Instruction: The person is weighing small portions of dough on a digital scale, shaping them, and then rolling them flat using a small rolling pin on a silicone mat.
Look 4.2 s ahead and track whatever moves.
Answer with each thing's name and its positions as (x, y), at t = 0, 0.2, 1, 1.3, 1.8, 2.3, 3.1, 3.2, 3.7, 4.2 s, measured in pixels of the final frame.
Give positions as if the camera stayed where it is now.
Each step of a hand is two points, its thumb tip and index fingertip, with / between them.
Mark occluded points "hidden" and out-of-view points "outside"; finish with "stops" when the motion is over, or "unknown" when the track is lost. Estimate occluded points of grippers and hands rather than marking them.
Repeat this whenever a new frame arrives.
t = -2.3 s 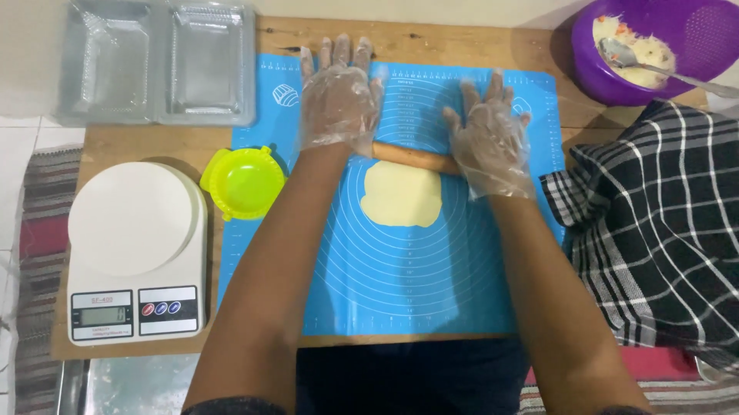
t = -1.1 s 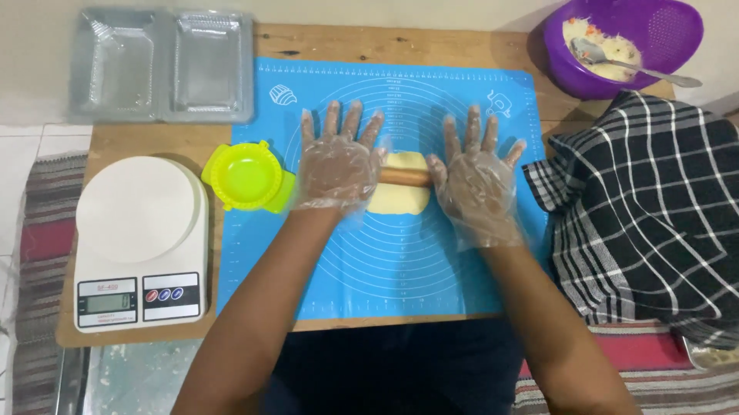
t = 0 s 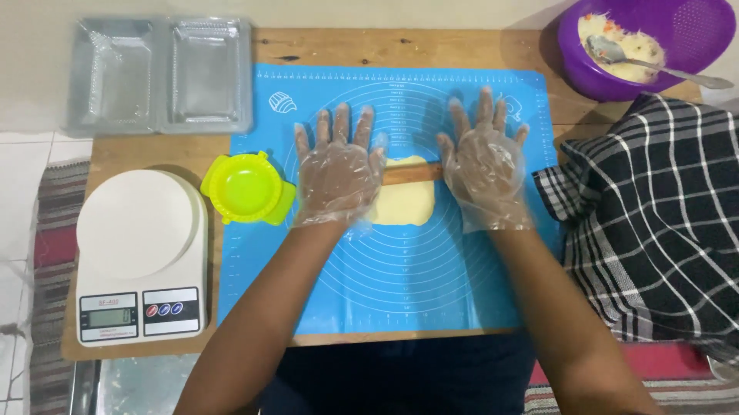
small wooden rolling pin: (410, 173) (408, 168) (406, 170) (405, 165) (416, 195) (422, 215) (416, 228) (415, 232) (404, 239) (411, 184)
left hand: (382, 144)/(368, 106) (376, 140)/(363, 102) (374, 140)/(361, 104) (380, 135)/(362, 96) (396, 199)/(389, 157) (389, 218)/(397, 187) (381, 213)/(390, 175) (378, 219)/(388, 181) (356, 235)/(358, 206) (372, 177)/(367, 158)
right hand: (441, 134)/(454, 96) (439, 128)/(451, 90) (435, 129)/(451, 89) (424, 124)/(433, 85) (440, 187)/(445, 149) (443, 236)/(456, 195) (429, 262)/(463, 216) (427, 270)/(460, 223) (451, 268)/(454, 242) (451, 213)/(464, 193)

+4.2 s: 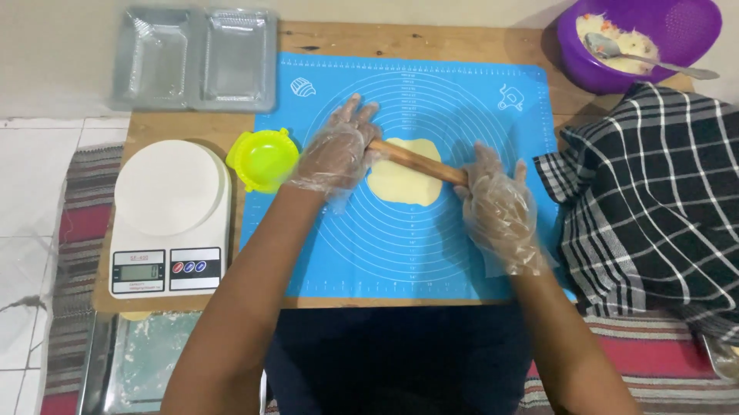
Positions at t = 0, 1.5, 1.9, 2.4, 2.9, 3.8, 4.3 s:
small wooden rolling pin: (418, 163) (400, 187) (404, 177) (396, 192) (397, 197) (416, 176) (406, 192)
left hand: (382, 154)/(378, 138) (357, 185)/(352, 145) (366, 169)/(358, 130) (351, 199)/(347, 166) (355, 202)/(349, 171) (388, 143)/(378, 116) (374, 172)/(370, 135)
right hand: (455, 189)/(467, 173) (420, 209)/(435, 167) (433, 192)/(444, 155) (426, 229)/(435, 186) (436, 228)/(435, 192) (452, 161)/(471, 140) (439, 197)/(463, 165)

